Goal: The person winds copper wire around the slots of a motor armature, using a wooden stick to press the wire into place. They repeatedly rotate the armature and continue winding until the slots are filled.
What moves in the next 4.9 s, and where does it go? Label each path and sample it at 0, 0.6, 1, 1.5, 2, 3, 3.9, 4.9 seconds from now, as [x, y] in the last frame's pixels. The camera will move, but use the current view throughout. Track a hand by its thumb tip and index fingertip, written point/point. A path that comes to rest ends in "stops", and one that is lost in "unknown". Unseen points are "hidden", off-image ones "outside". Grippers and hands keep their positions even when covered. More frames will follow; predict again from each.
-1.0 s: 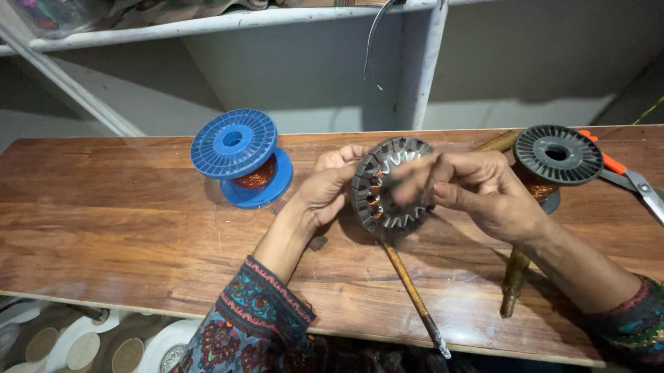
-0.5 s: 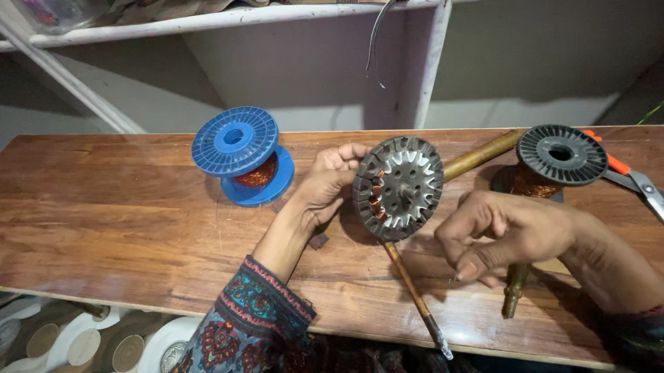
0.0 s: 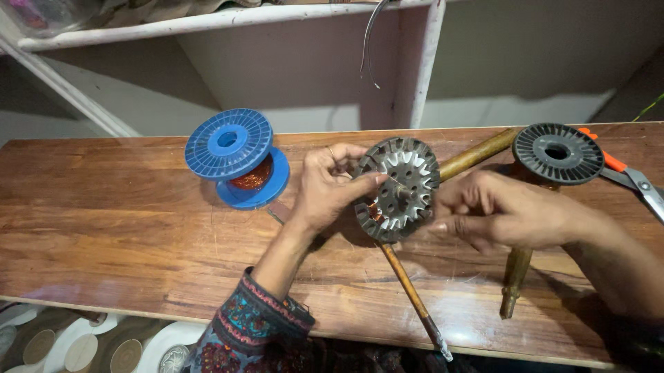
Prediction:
thin copper wire strand: [423, 220] [385, 187] [386, 185] [386, 184] [384, 188] [396, 229] [372, 178] [381, 173]
left hand: [370, 171]/[368, 155] [373, 194]/[372, 169] [372, 191]/[373, 161] [373, 191]/[376, 161] [372, 198]/[371, 181] [378, 228]/[401, 185] [339, 167]/[343, 169] [353, 166]/[353, 164]
right hand: [434, 231]/[446, 238] [399, 193]/[392, 170] [397, 194]/[389, 171] [398, 192]/[393, 173] [393, 197]/[392, 179] [405, 245]/[398, 223] [394, 190]/[389, 173] [410, 184]/[396, 190]

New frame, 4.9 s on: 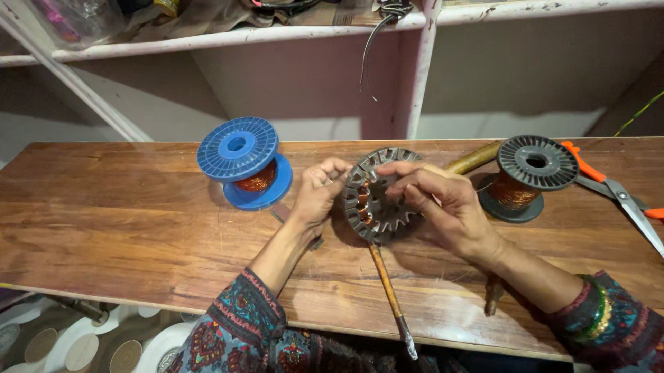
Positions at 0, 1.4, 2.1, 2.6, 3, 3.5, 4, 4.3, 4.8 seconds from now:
thin copper wire strand: [380, 182] [362, 191] [386, 176] [401, 172] [394, 265] [385, 204] [363, 187] [365, 181] [367, 182]
left hand: [354, 176]/[354, 174] [329, 170]/[334, 174] [346, 178]/[348, 179] [355, 179]/[360, 170] [336, 155]/[334, 144] [378, 217]/[386, 215] [337, 170]/[341, 169] [341, 163]/[346, 165] [345, 161]/[351, 161]
right hand: [407, 193]/[393, 198] [389, 201]/[383, 204] [411, 178]/[401, 180] [414, 176]/[406, 195] [408, 273]/[442, 288] [404, 184]/[396, 198] [396, 204]/[386, 204] [394, 199]/[395, 209] [394, 197]/[407, 213]

